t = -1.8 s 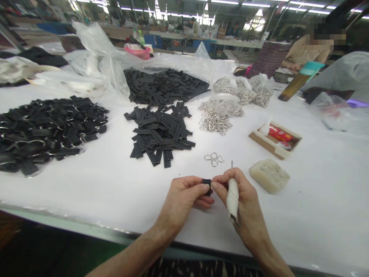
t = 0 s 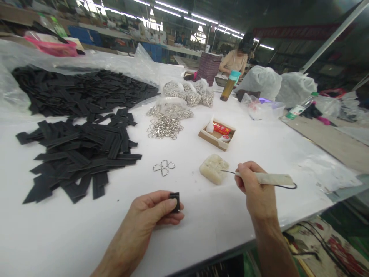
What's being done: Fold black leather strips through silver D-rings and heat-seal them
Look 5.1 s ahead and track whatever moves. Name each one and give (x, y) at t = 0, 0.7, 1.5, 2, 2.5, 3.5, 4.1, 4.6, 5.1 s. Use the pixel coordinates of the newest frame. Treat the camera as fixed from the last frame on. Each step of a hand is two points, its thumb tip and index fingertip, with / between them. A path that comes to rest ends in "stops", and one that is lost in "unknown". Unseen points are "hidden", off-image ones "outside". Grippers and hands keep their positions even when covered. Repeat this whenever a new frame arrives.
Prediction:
white-handled heat-sealing tool: (264, 178) (227, 179) (212, 175) (225, 163) (237, 204) (203, 215) (185, 216) (191, 214) (191, 218)
folded black leather strip with D-ring: (175, 202) (178, 205) (179, 211) (174, 211) (167, 206) (34, 217) hidden hidden hidden
bunch of black leather strips: (95, 162) (95, 162) (95, 162) (95, 162) (95, 162) (95, 162) (95, 162) (107, 169) (78, 223)
left hand: (180, 198)/(182, 203) (181, 207)/(187, 210) (181, 210)/(187, 216) (178, 208)/(182, 218) (171, 203)/(174, 209) (36, 216)/(46, 215) (104, 183)/(105, 167) (133, 163)/(131, 157) (109, 224)/(121, 198)
right hand: (239, 164)/(242, 180) (202, 173)/(207, 192) (191, 176)/(198, 194) (200, 162)/(205, 180) (204, 190)/(206, 191) (180, 209)/(185, 205) (166, 214)/(171, 205) (173, 209)/(176, 203) (170, 203)/(170, 198)

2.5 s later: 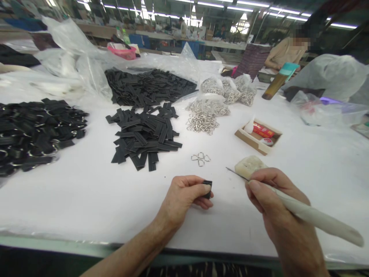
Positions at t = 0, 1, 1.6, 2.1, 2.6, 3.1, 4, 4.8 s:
white-handled heat-sealing tool: (291, 205) (243, 206) (222, 203) (227, 203) (230, 205) (218, 182) (204, 179) (219, 182)
folded black leather strip with D-ring: (208, 189) (123, 170) hidden hidden hidden hidden hidden hidden
bunch of black leather strips: (150, 145) (150, 145) (150, 145) (156, 149) (145, 182) (139, 173) stops
black leather strip: hidden hidden hidden hidden hidden hidden (169, 185) (183, 192)
silver D-ring: (201, 163) (201, 163) (201, 163) (201, 163) (201, 163) (201, 163) hidden (198, 176)
left hand: (212, 187)/(214, 193) (125, 169)/(127, 170) (158, 158)/(158, 146) (176, 148)/(173, 143) (161, 189)/(168, 173) (128, 164)/(127, 154) (147, 181)/(156, 184) (185, 192)/(189, 199)
right hand: (250, 183)/(250, 185) (220, 195)/(222, 193) (206, 196)/(207, 190) (210, 194)/(211, 190) (211, 187)/(209, 183) (207, 174)/(206, 170) (205, 168)/(200, 172) (204, 171)/(201, 174)

